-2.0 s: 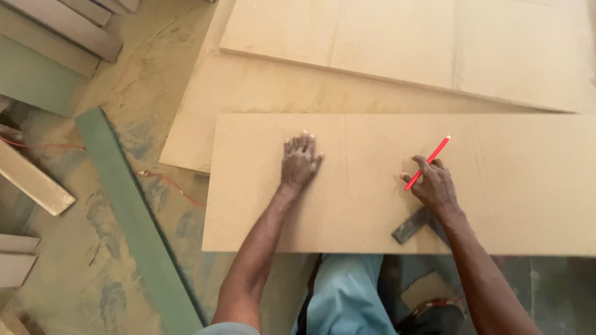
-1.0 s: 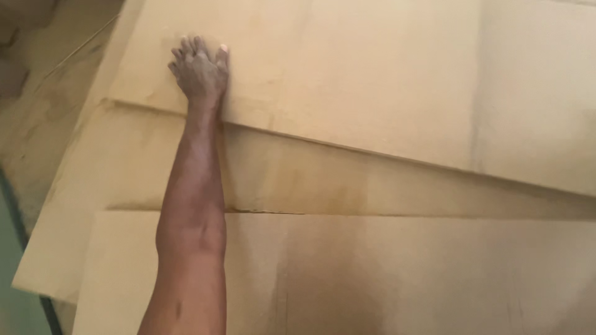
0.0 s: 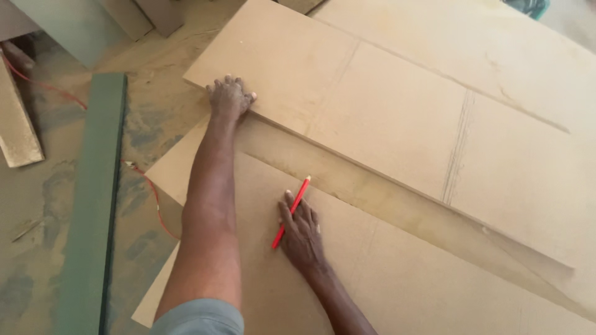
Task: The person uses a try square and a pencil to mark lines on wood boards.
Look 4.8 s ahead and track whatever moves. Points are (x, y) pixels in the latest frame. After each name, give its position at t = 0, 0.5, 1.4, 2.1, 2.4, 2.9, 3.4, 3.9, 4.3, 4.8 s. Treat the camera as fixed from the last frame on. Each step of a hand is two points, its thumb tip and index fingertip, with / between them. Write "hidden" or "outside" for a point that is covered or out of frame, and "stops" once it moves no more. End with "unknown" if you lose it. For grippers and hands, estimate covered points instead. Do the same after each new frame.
red pencil: (292, 212) (326, 242) (320, 225) (365, 273) (353, 264) (546, 121) outside (586, 152) (571, 156) outside
MDF board with dark pencil lines: (386, 126) (408, 137) (468, 144) (500, 220) (486, 223) (511, 223) (520, 192) (587, 232) (541, 270) (587, 272)
left hand: (255, 96)/(238, 82) (257, 95)/(225, 86) (235, 91)/(222, 88) (208, 155)/(219, 167) (225, 104)/(236, 113) (231, 83)/(225, 72) (362, 67)/outside (459, 127)/(407, 84) (308, 115)/(260, 62) (415, 168)/(355, 121)
right hand: (296, 221)/(298, 200) (320, 258)/(318, 227) (315, 243)/(314, 221) (367, 279)/(361, 259) (353, 283)/(349, 263) (473, 164)/(531, 105) (547, 137)/(576, 136) unknown

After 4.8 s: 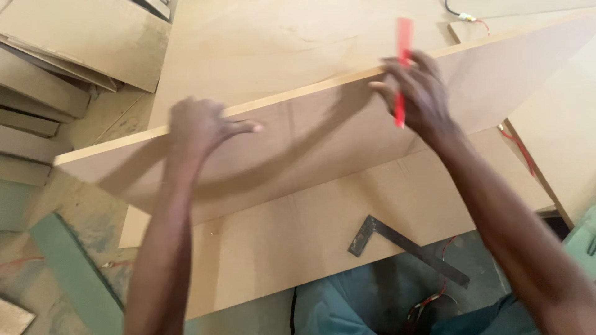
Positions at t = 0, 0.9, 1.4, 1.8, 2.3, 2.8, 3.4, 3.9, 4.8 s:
red pencil: (402, 73) (426, 241) (424, 55) (353, 28) (341, 41) (310, 47) (325, 52) (403, 50) (387, 53)
metal try square: (391, 235) (384, 228) (340, 72) (264, 55) (308, 96) (312, 68) (321, 70) (333, 77) (337, 78)
MDF board with dark pencil lines: (340, 126) (368, 130) (374, 125) (369, 125) (379, 128) (379, 123) (383, 128) (389, 127) (383, 129)
left hand: (257, 136)/(209, 136) (299, 118)/(259, 119) (260, 69)/(288, 75) (262, 69)/(266, 74) (311, 110)/(298, 102) (326, 132)/(312, 85) (326, 122)/(332, 99) (321, 123)/(328, 102) (323, 123)/(327, 100)
right hand: (371, 97)/(385, 73) (418, 253)/(426, 243) (411, 88)/(421, 71) (340, 40)/(352, 10) (321, 47)/(333, 74) (302, 69)/(308, 68) (312, 66)/(316, 71) (395, 32)/(373, 46) (379, 43)/(369, 49)

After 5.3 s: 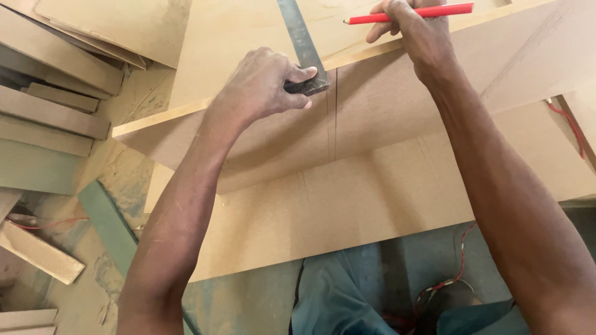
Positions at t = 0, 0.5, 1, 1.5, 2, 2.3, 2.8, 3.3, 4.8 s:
red pencil: (408, 14) (387, 29) (362, 34) (370, 21) (374, 25) (372, 27) (367, 32) (363, 23) (403, 36)
right hand: (393, 4)/(376, 18) (367, 24)/(356, 39) (342, 38)/(343, 51) (353, 19)/(348, 37) (359, 25)/(352, 40) (357, 29)/(352, 45) (348, 31)/(347, 47) (345, 19)/(344, 43) (393, 18)/(395, 39)

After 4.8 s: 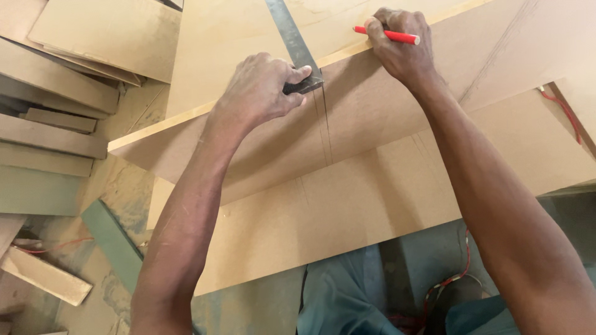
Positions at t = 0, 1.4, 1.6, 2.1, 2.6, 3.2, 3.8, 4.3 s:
red pencil: (386, 34) (381, 34) (361, 49) (371, 31) (369, 37) (377, 44) (359, 48) (354, 44)
left hand: (302, 98)/(308, 71) (304, 104)/(309, 78) (305, 98)/(310, 78) (307, 102)/(305, 84) (305, 103)/(312, 73) stops
right hand: (375, 19)/(379, 38) (365, 23)/(354, 35) (343, 39)/(338, 51) (350, 35)/(350, 56) (347, 28)/(349, 45) (355, 32)/(352, 46) (338, 41)/(334, 52) (336, 36)/(336, 52)

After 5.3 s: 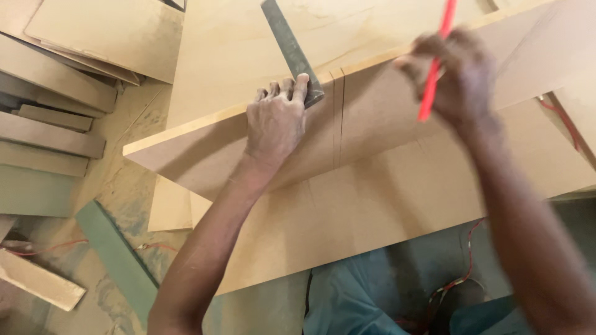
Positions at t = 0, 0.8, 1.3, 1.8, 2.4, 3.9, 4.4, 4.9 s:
red pencil: (437, 58) (334, 75) (340, 73) (374, 11) (348, 11) hidden hidden (446, 9)
metal try square: (294, 58) (188, 101) (214, 91) (327, 47) (326, 40) (323, 75) (325, 70) (321, 54)
MDF board with dark pencil lines: (386, 112) (313, 127) (258, 147) (266, 144) (261, 145) (261, 136) (263, 138) (265, 142)
left hand: (302, 105)/(301, 77) (192, 132)/(182, 116) (224, 121)/(214, 103) (323, 87)/(330, 62) (332, 108)/(337, 71) (315, 94)/(296, 79) (312, 92)/(311, 64) (312, 96)/(324, 70)
right hand: (398, 71)/(411, 54) (313, 111)/(335, 80) (320, 104)/(333, 74) (343, 26)/(360, 40) (324, 34)/(328, 38) unknown

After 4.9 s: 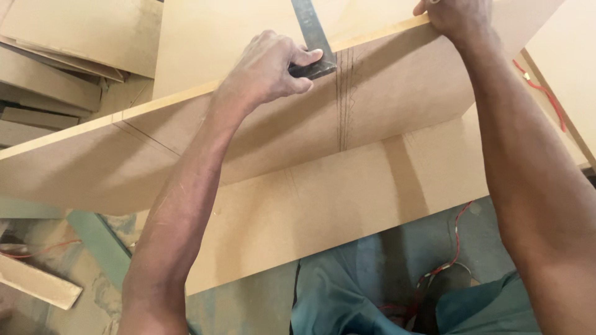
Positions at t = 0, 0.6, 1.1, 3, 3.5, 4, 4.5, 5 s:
red pencil: (434, 2) outside hidden (455, 12) (457, 12) (436, 12) (433, 12) (431, 17)
right hand: outside/(424, 11) outside unknown

